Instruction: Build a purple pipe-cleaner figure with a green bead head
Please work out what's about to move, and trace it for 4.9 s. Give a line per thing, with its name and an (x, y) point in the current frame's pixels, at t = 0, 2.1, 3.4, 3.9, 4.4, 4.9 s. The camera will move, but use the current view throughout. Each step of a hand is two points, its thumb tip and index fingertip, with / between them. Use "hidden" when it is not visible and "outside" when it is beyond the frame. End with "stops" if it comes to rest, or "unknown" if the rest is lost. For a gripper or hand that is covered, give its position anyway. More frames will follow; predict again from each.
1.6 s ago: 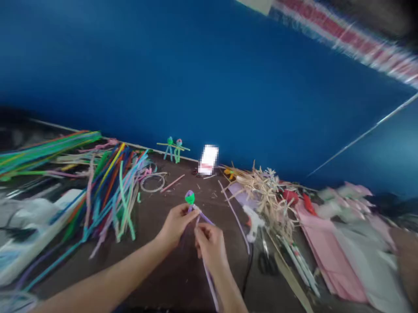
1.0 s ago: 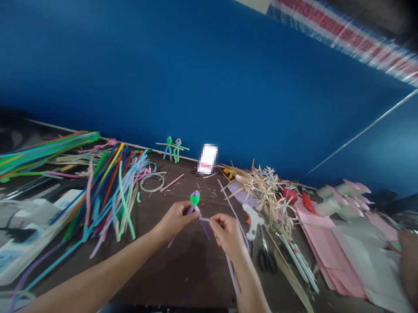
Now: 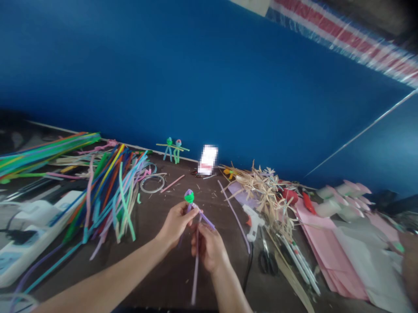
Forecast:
purple pipe-cleaner figure with green bead head: (191, 206) (201, 201) (200, 201) (200, 200) (200, 199) (195, 197)
right hand: (199, 221)/(193, 227) (205, 207)/(202, 210) (204, 208)/(202, 211) (204, 207)/(201, 211) (203, 205)/(201, 207) (203, 205)/(199, 204)

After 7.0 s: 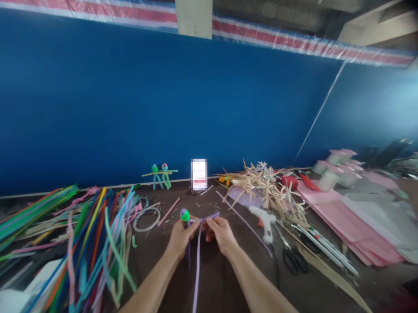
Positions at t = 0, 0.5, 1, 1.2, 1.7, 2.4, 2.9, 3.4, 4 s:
left hand: (200, 220)/(197, 222) (196, 217)/(193, 221) (197, 219)/(192, 225) (198, 219)/(195, 224) (201, 222)/(198, 224) (200, 222)/(199, 224) (202, 228)/(201, 229) (204, 229)/(201, 228) (205, 228)/(203, 227)
right hand: (207, 217)/(204, 227) (203, 224)/(204, 224) (206, 229)/(199, 220) (203, 228)/(200, 221) (207, 223)/(203, 225) (205, 226)/(203, 228) (207, 225)/(207, 229) (205, 226)/(208, 230) (205, 226)/(207, 224)

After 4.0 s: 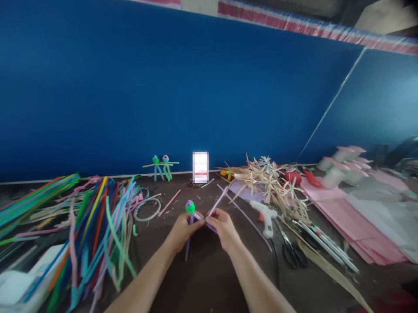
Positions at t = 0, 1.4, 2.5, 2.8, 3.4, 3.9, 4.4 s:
left hand: (205, 220)/(203, 220) (198, 217)/(194, 217) (197, 212)/(198, 212) (197, 212)/(199, 212) (196, 213)/(200, 214) (199, 214)/(202, 215) (200, 215)/(203, 215)
right hand: (205, 218)/(208, 216) (204, 220)/(198, 221) (202, 225)/(195, 225) (202, 225)/(194, 223) (200, 226)/(194, 223) (208, 224)/(201, 217) (207, 225)/(202, 218)

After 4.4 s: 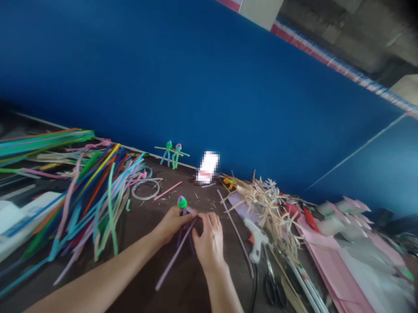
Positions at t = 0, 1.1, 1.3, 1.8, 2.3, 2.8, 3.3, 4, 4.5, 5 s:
left hand: (197, 214)/(198, 215) (199, 222)/(199, 221) (200, 223)/(200, 223) (201, 226)/(199, 227) (198, 220)/(194, 221) (195, 209)/(193, 210) (194, 210)/(192, 214) (197, 213)/(192, 217) (199, 216)/(197, 218) (199, 226)/(197, 227)
right hand: (200, 227)/(197, 217) (204, 217)/(202, 227) (204, 217)/(204, 228) (204, 218)/(209, 220) (201, 219)/(200, 219) (192, 225)/(187, 223) (191, 227)/(189, 221) (200, 226)/(198, 213) (201, 219)/(199, 221) (202, 219)/(204, 230)

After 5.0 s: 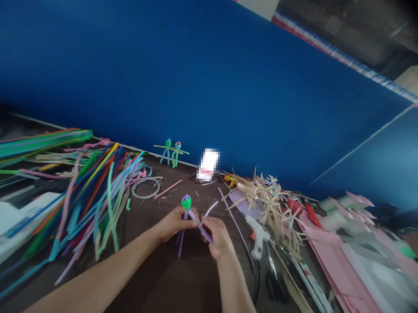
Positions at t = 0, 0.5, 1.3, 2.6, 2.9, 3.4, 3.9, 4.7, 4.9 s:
purple pipe-cleaner figure with green bead head: (188, 212) (186, 210) (180, 204) (185, 208) (187, 210) (187, 211) (185, 208) (181, 204) (179, 205)
left hand: (200, 224)/(197, 225) (199, 217)/(199, 218) (195, 207)/(193, 207) (197, 213)/(196, 215) (199, 218)/(197, 217) (200, 221)/(197, 221) (198, 217)/(195, 219) (194, 207)/(192, 209) (193, 206)/(191, 209)
right hand: (202, 216)/(205, 228) (203, 213)/(204, 223) (191, 222)/(188, 224) (203, 216)/(201, 216) (205, 213)/(202, 224) (203, 215)/(207, 220) (202, 214)/(202, 222) (191, 223)/(193, 224) (194, 223)/(192, 222)

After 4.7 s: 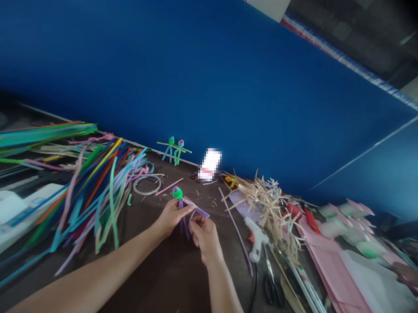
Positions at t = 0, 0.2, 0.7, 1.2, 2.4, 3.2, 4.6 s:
purple pipe-cleaner figure with green bead head: (182, 203) (180, 203) (182, 205) (183, 206) (207, 196) (188, 200) (188, 208)
left hand: (194, 206)/(192, 208) (194, 205)/(191, 208) (197, 209)/(192, 212) (198, 210)/(195, 213) (197, 210)/(196, 199) (200, 210)/(199, 208) (198, 216)/(198, 214)
right hand: (191, 222)/(193, 223) (194, 222)/(192, 221) (198, 222)/(198, 210) (201, 216)/(200, 215) (213, 210)/(211, 215) (203, 217)/(198, 214) (203, 213)/(203, 217)

